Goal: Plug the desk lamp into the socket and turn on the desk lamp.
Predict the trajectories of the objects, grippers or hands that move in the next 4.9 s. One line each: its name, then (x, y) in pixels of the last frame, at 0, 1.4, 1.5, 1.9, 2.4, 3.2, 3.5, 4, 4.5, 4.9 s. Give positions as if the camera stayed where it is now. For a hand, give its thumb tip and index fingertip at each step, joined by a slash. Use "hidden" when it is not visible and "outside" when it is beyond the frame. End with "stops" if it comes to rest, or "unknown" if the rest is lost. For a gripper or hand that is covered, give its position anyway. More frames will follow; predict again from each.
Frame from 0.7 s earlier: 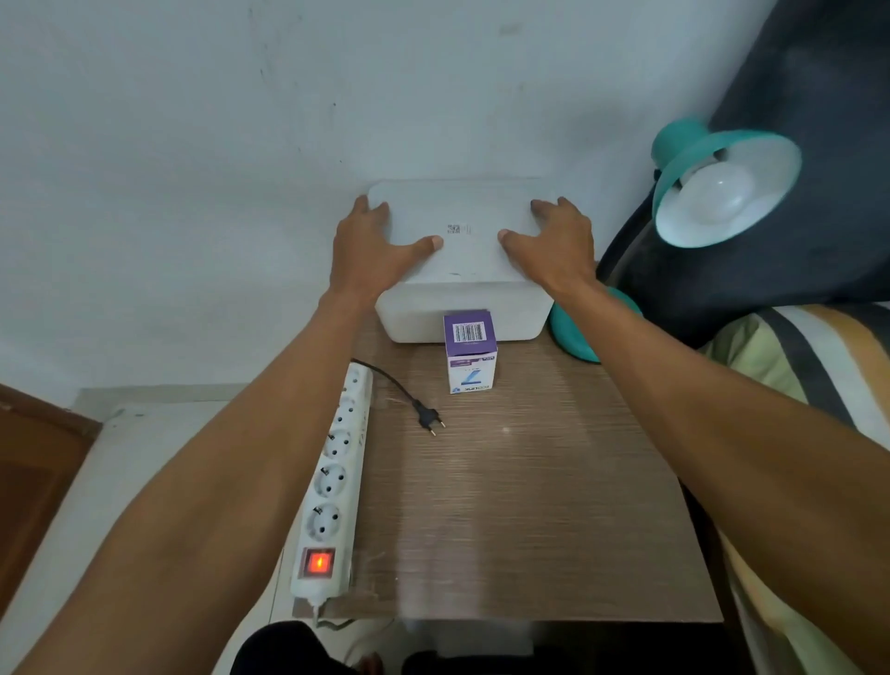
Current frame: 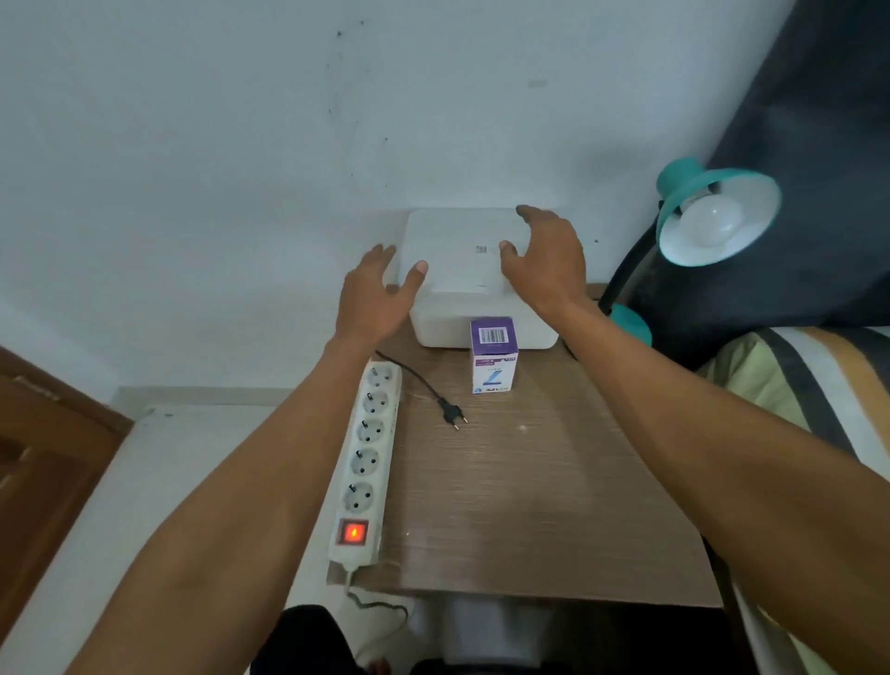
black lamp plug with cord: (452, 412) (378, 382) (373, 386) (374, 394) (378, 398) stops
left hand: (424, 263)/(390, 250) (404, 464)/(365, 404) (404, 464)/(364, 404) (406, 463)/(369, 406) (405, 462)/(369, 407) (438, 465)/(428, 419) (559, 438)/(546, 400) (602, 373)/(589, 339) stops
right hand: (509, 240)/(525, 206) (370, 383)/(373, 373) (369, 389)/(373, 380) (370, 402)/(370, 398) (369, 406)/(373, 402) (481, 444)/(489, 432) (600, 424)/(617, 405) (618, 368)/(625, 345) stops

